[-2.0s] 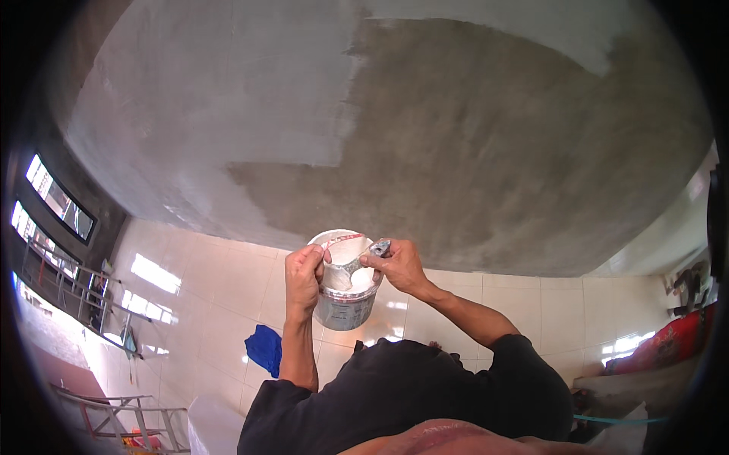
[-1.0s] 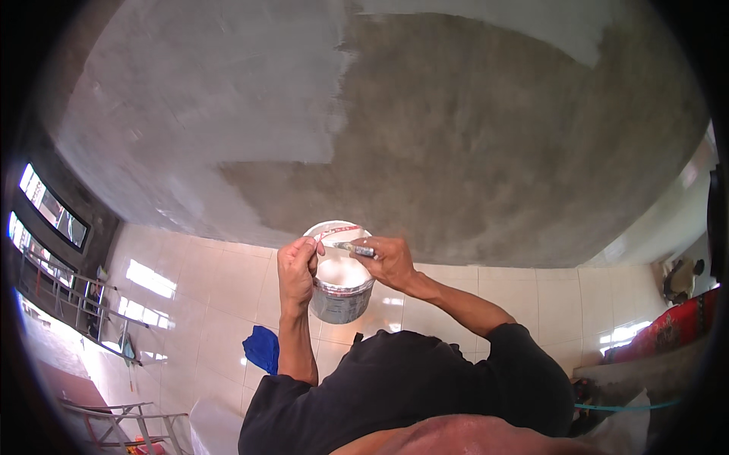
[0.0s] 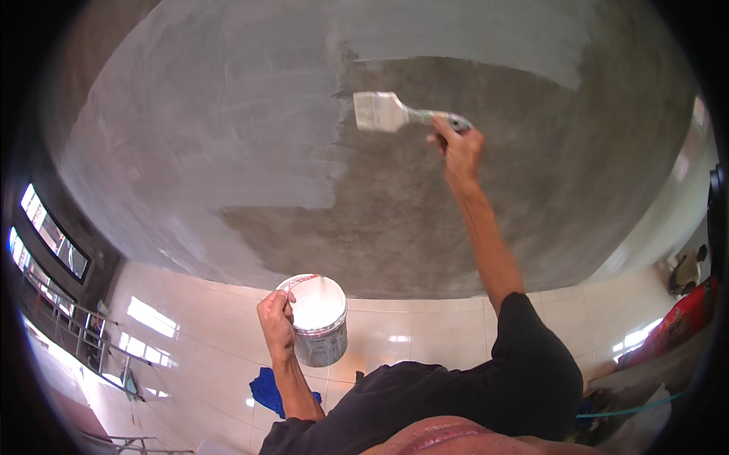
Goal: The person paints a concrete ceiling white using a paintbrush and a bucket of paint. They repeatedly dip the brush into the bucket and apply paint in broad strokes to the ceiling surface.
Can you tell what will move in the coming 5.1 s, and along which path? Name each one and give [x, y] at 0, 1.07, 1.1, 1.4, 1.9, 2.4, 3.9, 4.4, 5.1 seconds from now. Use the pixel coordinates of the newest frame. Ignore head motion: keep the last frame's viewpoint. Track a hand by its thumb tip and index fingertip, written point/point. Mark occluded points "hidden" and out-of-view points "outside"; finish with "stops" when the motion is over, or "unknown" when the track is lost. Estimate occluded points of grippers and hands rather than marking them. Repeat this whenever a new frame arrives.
wide paintbrush: [408, 115] [442, 85] [430, 83] [426, 73] [574, 114] [436, 67] [383, 58] [413, 54] [542, 94]
left hand: [281, 291]/[291, 301] [268, 288]/[277, 300] [268, 288]/[276, 300] [267, 288]/[275, 299] [265, 288]/[273, 299] [265, 285]/[272, 298] [271, 292]/[281, 302] stops
right hand: [434, 120]/[434, 121] [436, 91]/[442, 90] [423, 92]/[428, 90] [434, 74]/[441, 79] [574, 110]/[576, 117] [448, 74]/[454, 75] [389, 57]/[395, 64] [399, 59]/[405, 62] [553, 96]/[552, 102]

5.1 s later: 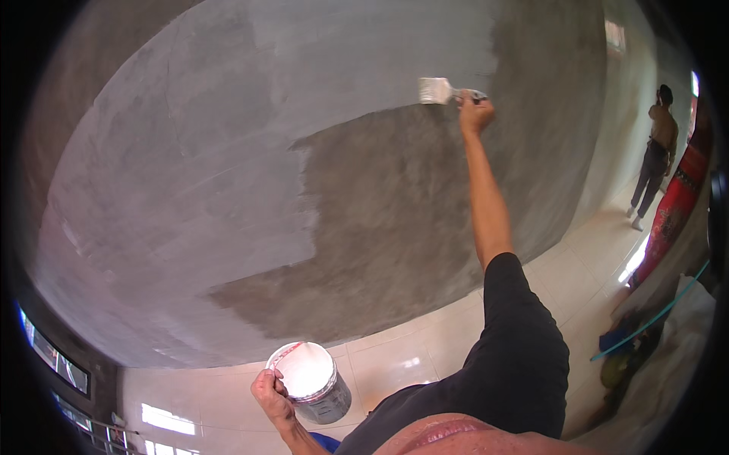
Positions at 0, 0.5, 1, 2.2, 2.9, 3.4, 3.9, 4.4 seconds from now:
wide paintbrush: [452, 93] [412, 175] [314, 351] [311, 355] [317, 359] [318, 350] [319, 356] [321, 349]
left hand: [266, 371]/[278, 380] [268, 367]/[278, 374] [271, 360]/[284, 369] [279, 364]/[291, 373] [276, 363]/[287, 374] stops
right hand: [463, 91]/[464, 96] [444, 163]/[442, 160] [323, 348]/[317, 339] [320, 359]/[316, 352] [322, 358]/[322, 351] [326, 357]/[322, 348] [323, 355]/[323, 351] [331, 355]/[325, 348]

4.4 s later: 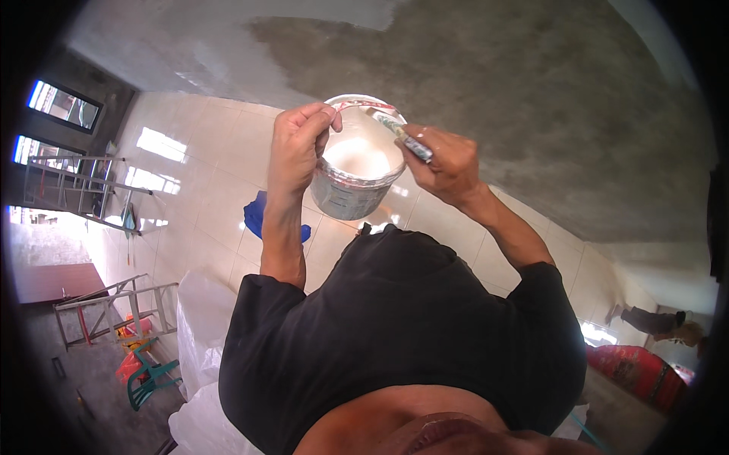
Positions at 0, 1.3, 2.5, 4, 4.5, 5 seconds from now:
wide paintbrush: [398, 131] [372, 136] [374, 129] [389, 128] [377, 139] [537, 11]
left hand: [329, 110]/[337, 130] [326, 115]/[332, 134] [327, 113]/[334, 133] [329, 112]/[336, 131] [321, 109]/[326, 129] [309, 114]/[317, 129]
right hand: [403, 145]/[405, 134] [384, 135]/[385, 132] [385, 140]/[387, 127] [390, 140]/[396, 126] [388, 132]/[391, 133] [563, 33]/[562, 34]

